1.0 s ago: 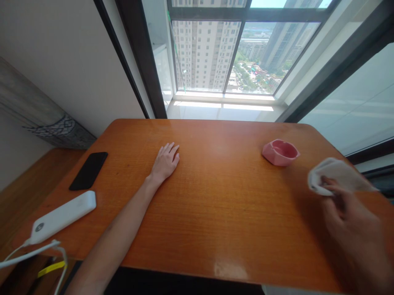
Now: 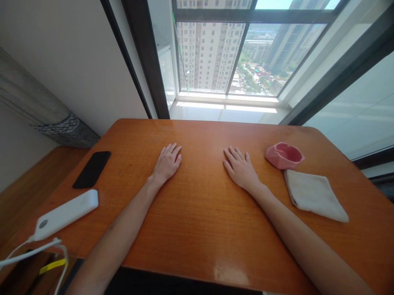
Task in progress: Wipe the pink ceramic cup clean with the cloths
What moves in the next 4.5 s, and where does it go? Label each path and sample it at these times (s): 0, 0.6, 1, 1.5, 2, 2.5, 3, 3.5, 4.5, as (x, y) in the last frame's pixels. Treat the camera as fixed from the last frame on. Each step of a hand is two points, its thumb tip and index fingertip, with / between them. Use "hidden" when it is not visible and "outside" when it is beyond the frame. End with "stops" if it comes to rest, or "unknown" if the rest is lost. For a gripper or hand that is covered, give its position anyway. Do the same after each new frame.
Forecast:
pink ceramic cup: (284, 156) (284, 156) (284, 156) (284, 156) (284, 156) (278, 152) (263, 147) (207, 175) (208, 176)
off-white cloth: (315, 195) (315, 195) (315, 195) (315, 195) (315, 195) (315, 195) (315, 195) (315, 195) (309, 187)
right hand: (225, 161)/(224, 150) (225, 161)/(223, 151) (225, 161)/(224, 151) (225, 161)/(223, 151) (238, 154)/(236, 147) (270, 158)/(276, 160) (259, 155)/(263, 157) (217, 190)/(213, 192) (305, 203)/(289, 183)

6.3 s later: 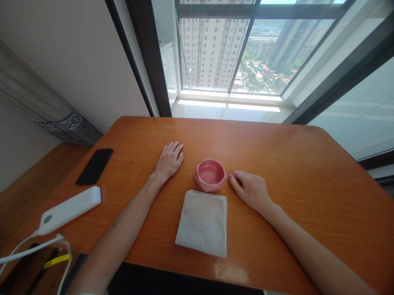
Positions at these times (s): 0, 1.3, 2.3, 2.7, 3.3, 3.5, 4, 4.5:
off-white cloth: (204, 222) (203, 223) (206, 221) (205, 222) (221, 206) (244, 160) (211, 181) (209, 177)
right hand: (231, 176)/(236, 186) (217, 204)/(219, 202) (221, 202)/(224, 202) (216, 204)/(219, 203) (234, 199)/(223, 180) (260, 168)/(262, 135) (231, 194)/(214, 178) (207, 188)/(201, 177)

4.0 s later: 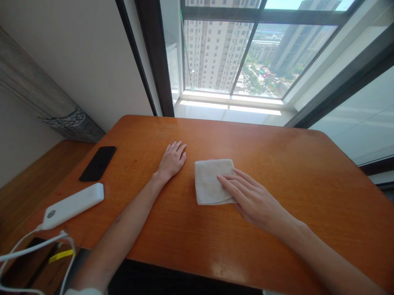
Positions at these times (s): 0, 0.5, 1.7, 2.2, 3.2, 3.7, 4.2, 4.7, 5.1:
pink ceramic cup: (216, 173) (216, 173) (211, 176) (203, 180) (209, 177) (201, 184) (209, 178) (206, 182) (205, 185)
off-white cloth: (214, 181) (211, 177) (218, 180) (214, 192) (226, 187) (216, 193) (216, 190) (220, 187) (208, 205)
left hand: (185, 153)/(185, 146) (184, 153)/(185, 146) (204, 196)/(216, 176) (196, 199)/(206, 173) (200, 202)/(211, 178) (194, 207)/(203, 177) (199, 209)/(204, 169) (197, 213)/(205, 175) (194, 217)/(206, 177)
right hand: (235, 195)/(219, 178) (210, 188)/(204, 177) (213, 177)/(208, 169) (205, 199)/(206, 192) (215, 174)/(206, 176) (202, 205)/(208, 197) (200, 197)/(211, 199) (210, 185)/(207, 176) (199, 205)/(207, 210)

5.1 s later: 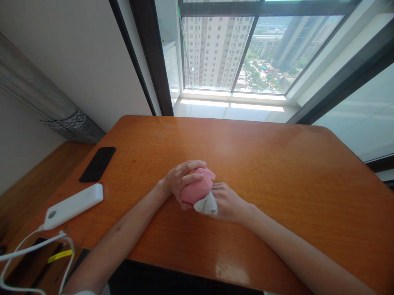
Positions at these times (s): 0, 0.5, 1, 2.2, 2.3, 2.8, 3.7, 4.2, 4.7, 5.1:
pink ceramic cup: (198, 186) (201, 181) (197, 184) (201, 176) (203, 178) (196, 183) (196, 183) (202, 179) (199, 182) (202, 180)
off-white cloth: (207, 204) (221, 182) (208, 201) (221, 179) (222, 178) (211, 195) (208, 198) (222, 179) (208, 201) (222, 180)
left hand: (192, 216)/(202, 177) (201, 210)/(204, 180) (192, 216)/(201, 174) (199, 206)/(201, 173) (201, 207)/(205, 177) (189, 217)/(200, 177) (181, 218)/(197, 175) (197, 214)/(201, 176) (188, 212)/(200, 171) (199, 214)/(202, 180)
right hand: (196, 205)/(205, 209) (207, 180)/(206, 174) (198, 203)/(205, 209) (201, 189)/(206, 183) (207, 181)/(206, 171) (195, 206)/(204, 203) (195, 205)/(205, 207) (208, 176)/(208, 169) (198, 201)/(205, 207) (211, 172)/(208, 167)

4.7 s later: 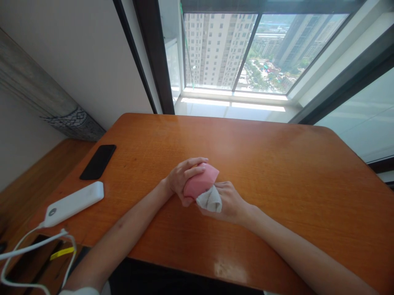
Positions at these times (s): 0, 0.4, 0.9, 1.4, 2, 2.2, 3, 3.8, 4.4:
pink ceramic cup: (201, 181) (204, 179) (204, 181) (200, 181) (209, 169) (203, 178) (204, 177) (206, 177) (202, 178)
off-white cloth: (210, 200) (225, 179) (212, 202) (221, 185) (228, 173) (223, 178) (224, 177) (227, 177) (210, 199)
left hand: (190, 211)/(202, 169) (201, 213)/(205, 179) (195, 213)/(202, 172) (196, 216)/(199, 169) (203, 207)/(204, 170) (203, 209)/(208, 176) (204, 207)/(206, 171) (201, 213)/(204, 173) (197, 207)/(204, 162)
right hand: (200, 200)/(207, 206) (214, 171)/(210, 166) (202, 201)/(211, 206) (203, 192)/(209, 183) (208, 179)/(214, 174) (212, 173)/(209, 167) (211, 172)/(209, 166) (210, 177)/(210, 167) (203, 198)/(210, 206)

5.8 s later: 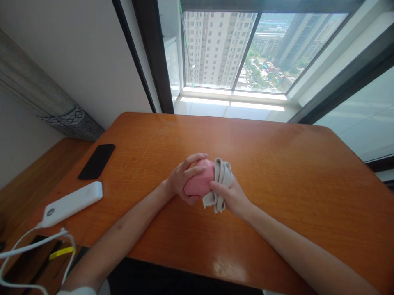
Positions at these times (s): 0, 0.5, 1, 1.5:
off-white cloth: (221, 183) (220, 182) (217, 188) (226, 174)
left hand: (200, 206)/(204, 169) (198, 203)/(202, 157) (195, 205)/(202, 162) (204, 210)/(205, 167)
right hand: (206, 184)/(206, 173) (201, 191)/(211, 192) (198, 200)/(207, 197) (207, 180)/(209, 174)

